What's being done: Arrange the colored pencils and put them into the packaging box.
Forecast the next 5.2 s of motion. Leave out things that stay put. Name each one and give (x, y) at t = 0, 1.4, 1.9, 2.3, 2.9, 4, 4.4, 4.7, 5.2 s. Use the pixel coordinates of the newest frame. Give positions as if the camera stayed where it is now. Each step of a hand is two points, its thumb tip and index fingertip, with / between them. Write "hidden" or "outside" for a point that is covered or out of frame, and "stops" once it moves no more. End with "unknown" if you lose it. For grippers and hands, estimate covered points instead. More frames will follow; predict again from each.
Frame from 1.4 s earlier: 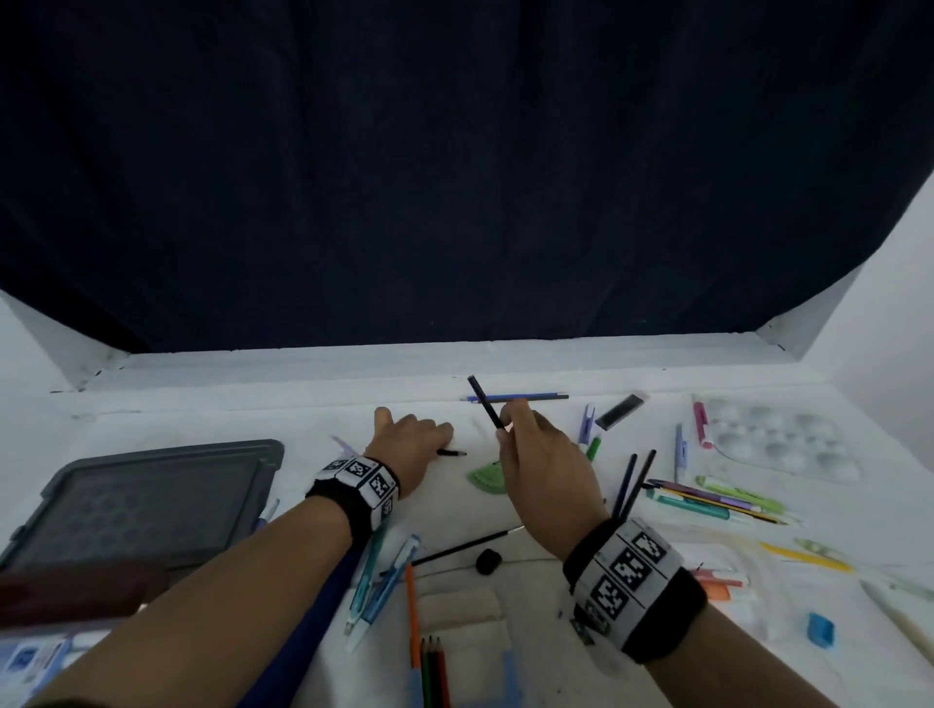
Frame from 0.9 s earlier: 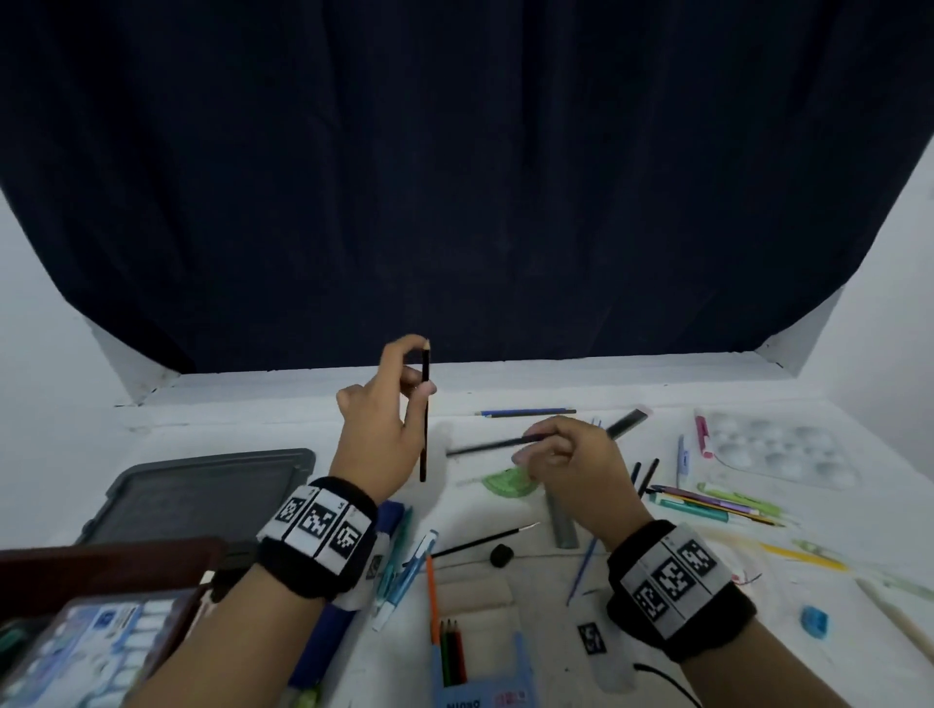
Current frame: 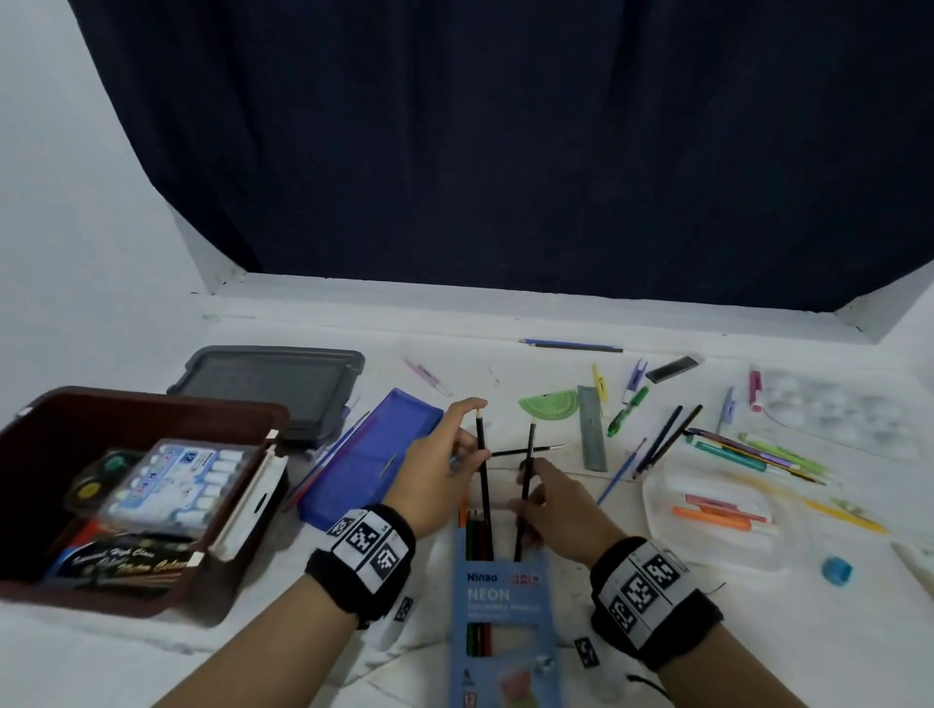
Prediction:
blue colored pencil box: (502, 635) (503, 655) (505, 665) (506, 671) (505, 664) (507, 655) stops
black colored pencil: (485, 474) (479, 543) (480, 544) hidden hidden hidden hidden hidden hidden
dark gray colored pencil: (525, 489) (490, 502) (490, 493) (492, 521) hidden hidden hidden hidden hidden
neon red pencil: (321, 467) (321, 467) (321, 467) (321, 467) (321, 467) (353, 436) (374, 440) (409, 421) (473, 456)
translucent purple pencil case: (368, 458) (368, 458) (368, 458) (368, 458) (380, 453) (415, 452) (411, 461) stops
left hand: (485, 450)/(487, 404) (467, 576)/(488, 528) (466, 574)/(486, 527) (468, 574)/(486, 527) (399, 513)/(383, 473) (370, 480)/(351, 480) (351, 488)/(358, 484) (379, 439)/(397, 427) (463, 419)/(466, 427)
right hand: (510, 497)/(519, 487) (506, 550)/(495, 560) (504, 550)/(488, 540) (505, 554)/(481, 563) (503, 572)/(477, 527) (505, 575)/(482, 527) (503, 579)/(479, 526) (504, 577)/(484, 525) (512, 578)/(511, 523)

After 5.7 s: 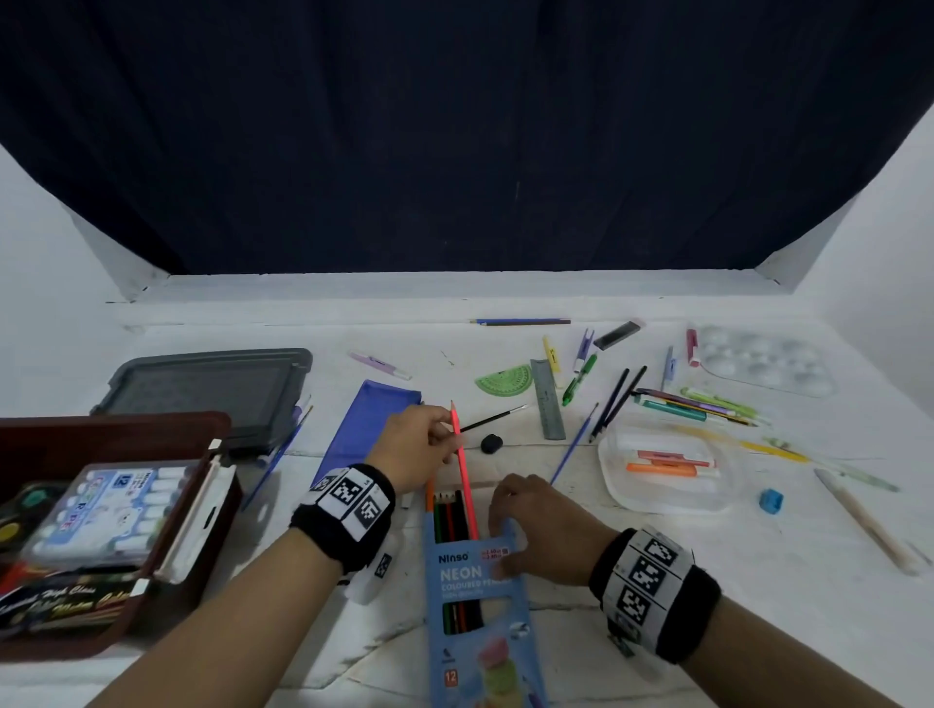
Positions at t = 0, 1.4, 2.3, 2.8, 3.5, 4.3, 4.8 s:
blue colored pencil box: (483, 620) (484, 637) (477, 584) stops
neon red pencil: (464, 474) (479, 587) (475, 553) stops
yellow colored pencil: (771, 451) (771, 451) (771, 451) (771, 451) (713, 431) (725, 348) (627, 404)
dark navy colored pencil: (610, 403) (610, 403) (610, 403) (610, 403) (611, 394) (593, 362) (504, 389)
left hand: (462, 434)/(457, 426) (475, 518)/(449, 530) (480, 489)/(478, 486) (598, 421)/(602, 422) (611, 419)/(606, 408) (584, 381)/(579, 384) (508, 389)/(510, 389)
right hand: (491, 571)/(493, 532) (486, 572)/(490, 528) (518, 481)/(527, 471) (770, 406)/(770, 404) (747, 438)/(751, 434) (755, 368)/(768, 377) (636, 417)/(630, 383)

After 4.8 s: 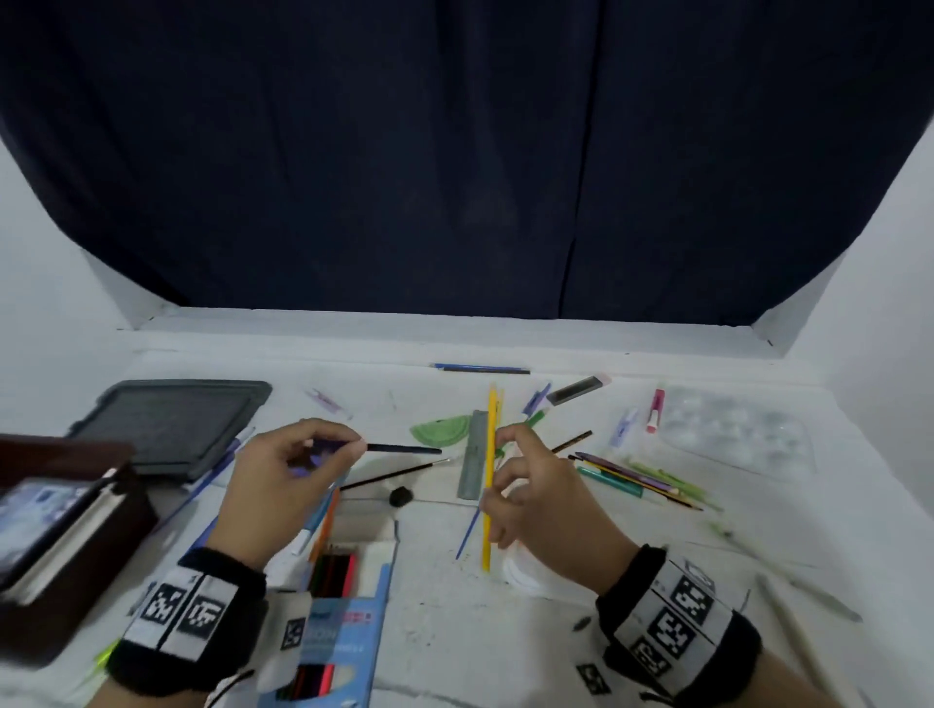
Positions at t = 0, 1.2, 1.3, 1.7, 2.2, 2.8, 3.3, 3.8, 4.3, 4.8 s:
blue colored pencil box: (334, 645) (334, 645) (334, 645) (330, 683) (334, 685) (331, 689) (327, 650) (330, 637) stops
yellow colored pencil: (490, 476) (392, 538) (391, 544) (390, 551) (378, 583) (354, 680) (364, 583) stops
dark navy colored pencil: (376, 447) (346, 581) (345, 588) hidden hidden hidden hidden hidden hidden hidden
dark brown colored pencil: (571, 441) (571, 441) (571, 441) (571, 441) (571, 441) (571, 441) (571, 441) (534, 467) (541, 464) (558, 376)
left hand: (359, 449)/(360, 450) (373, 547)/(352, 528) (369, 553)/(358, 528) (359, 574)/(370, 538) (340, 591)/(356, 557) (341, 589)/(351, 547) (348, 533)/(340, 536) (373, 499)/(376, 500) (446, 378)/(450, 371) (469, 373)/(475, 367)
right hand: (492, 492)/(488, 455) (384, 530)/(387, 512) (381, 543)/(388, 503) (371, 563)/(382, 550) (369, 579)/(360, 559) (372, 588)/(361, 607) (462, 437)/(460, 442) (565, 443)/(553, 447) (572, 437)/(560, 435) (581, 386)/(585, 385)

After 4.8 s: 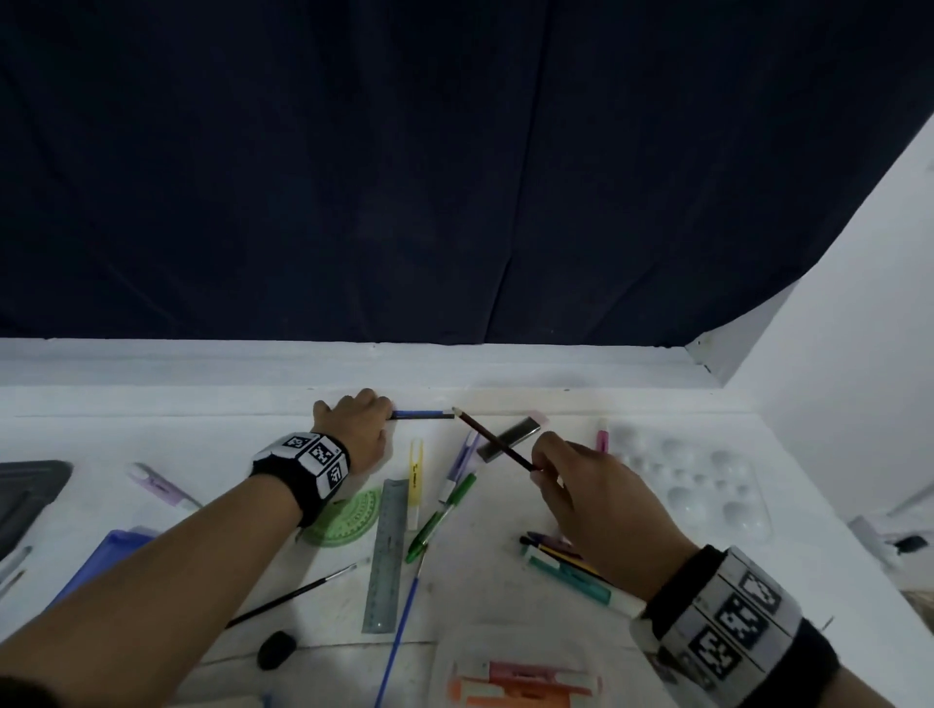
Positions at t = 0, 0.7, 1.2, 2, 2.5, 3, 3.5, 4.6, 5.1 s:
dark brown colored pencil: (499, 444) (483, 462) (288, 658) outside outside outside outside outside outside
olive brown colored pencil: (413, 418) (386, 437) (88, 696) outside outside outside outside stops
left hand: (380, 426)/(387, 415) (346, 438)/(349, 441) outside (233, 702)/(224, 685) outside outside outside outside (282, 462)/(284, 452)
right hand: (534, 471)/(541, 473) (515, 497)/(524, 507) (336, 639)/(329, 619) (256, 672)/(259, 677) outside/(270, 706) outside outside (213, 687)/(231, 693) (442, 448)/(451, 454)

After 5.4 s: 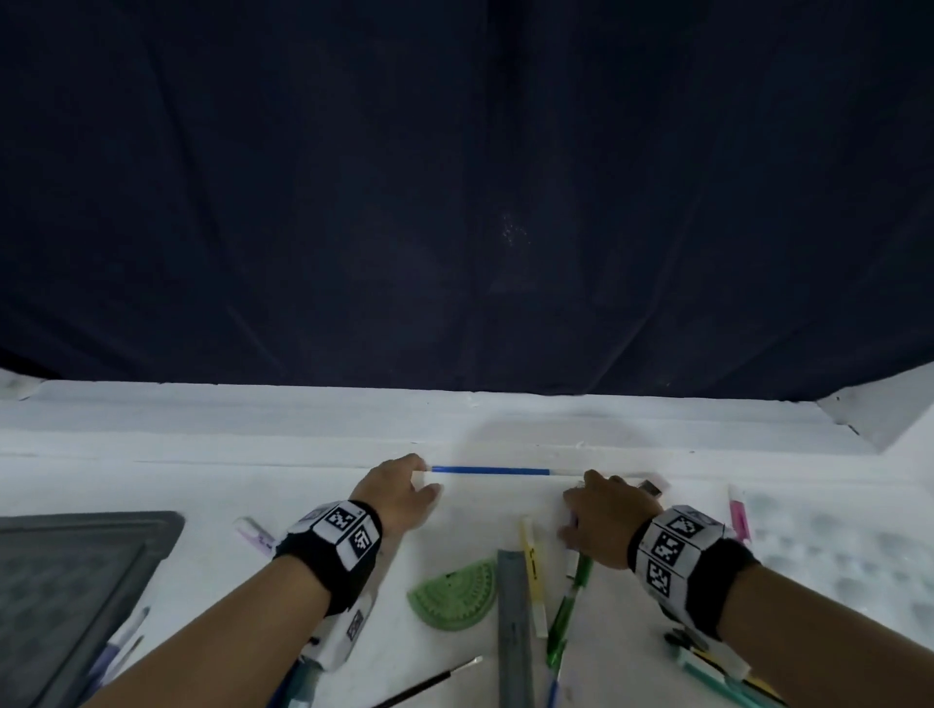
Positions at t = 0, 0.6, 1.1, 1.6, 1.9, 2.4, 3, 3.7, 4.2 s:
blue colored pencil: (487, 470) (488, 470) (489, 470) (493, 468) (498, 466) (501, 420) outside outside outside
purple and white marker: (574, 543) (575, 525) (577, 527) (578, 528) (577, 528) (579, 535) (583, 513) stops
left hand: (438, 480)/(428, 467) (437, 482)/(428, 472) (429, 475)/(429, 478) (439, 465)/(433, 479) (460, 452)/(459, 459) (481, 404)/(473, 420) (307, 678)/(302, 696) outside outside
right hand: (558, 527)/(579, 518) (554, 537)/(579, 523) (556, 538)/(571, 511) (559, 539)/(572, 509) (559, 539)/(572, 508) (574, 537)/(575, 501) (508, 706)/(498, 672) outside outside

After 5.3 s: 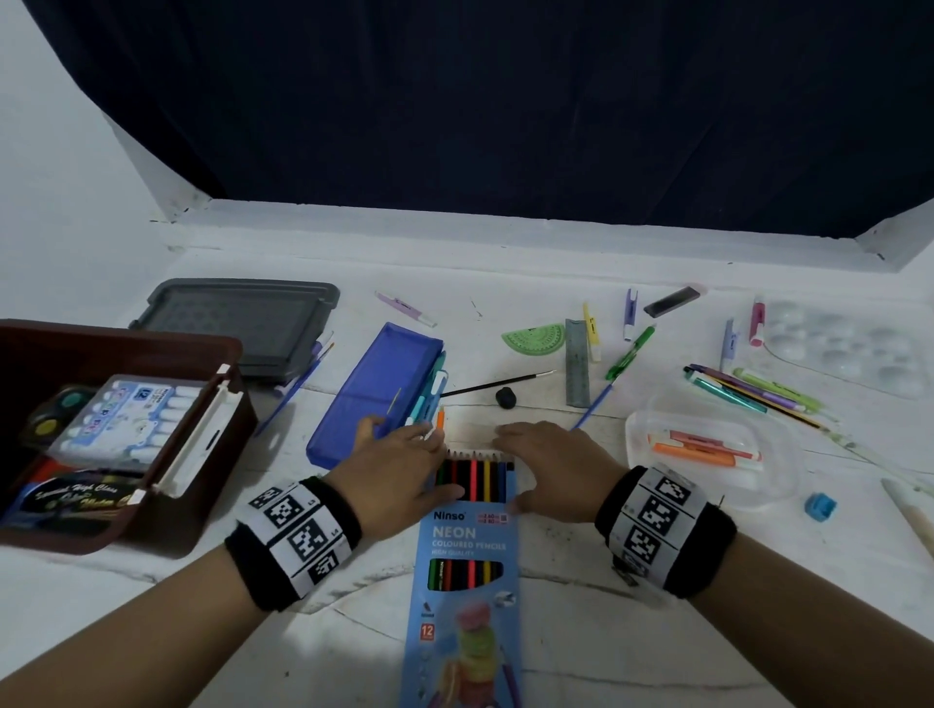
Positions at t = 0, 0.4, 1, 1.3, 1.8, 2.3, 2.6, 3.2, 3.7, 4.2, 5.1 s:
blue colored pencil box: (466, 591) (468, 592) (465, 588) (472, 583) (470, 580) (459, 506) (465, 412) (449, 437) (415, 416) (20, 379) outside
orange colored pencil: (439, 425) (435, 455) hidden hidden hidden hidden hidden hidden hidden hidden hidden
left hand: (462, 490)/(439, 469) (448, 505)/(439, 494) (465, 498)/(444, 462) (457, 492)/(418, 501) (446, 482)/(446, 446) (439, 382)/(437, 369) (440, 341)/(436, 318) (436, 403)/(432, 370) (365, 406)/(374, 367) outside outside
right hand: (500, 506)/(490, 437) (501, 510)/(486, 420) (504, 517)/(485, 429) (502, 514)/(479, 438) (478, 463)/(480, 459) (486, 379)/(490, 372) (490, 342)/(491, 317) (471, 399)/(474, 368) (447, 434)/(489, 348) (181, 402)/(133, 356) outside

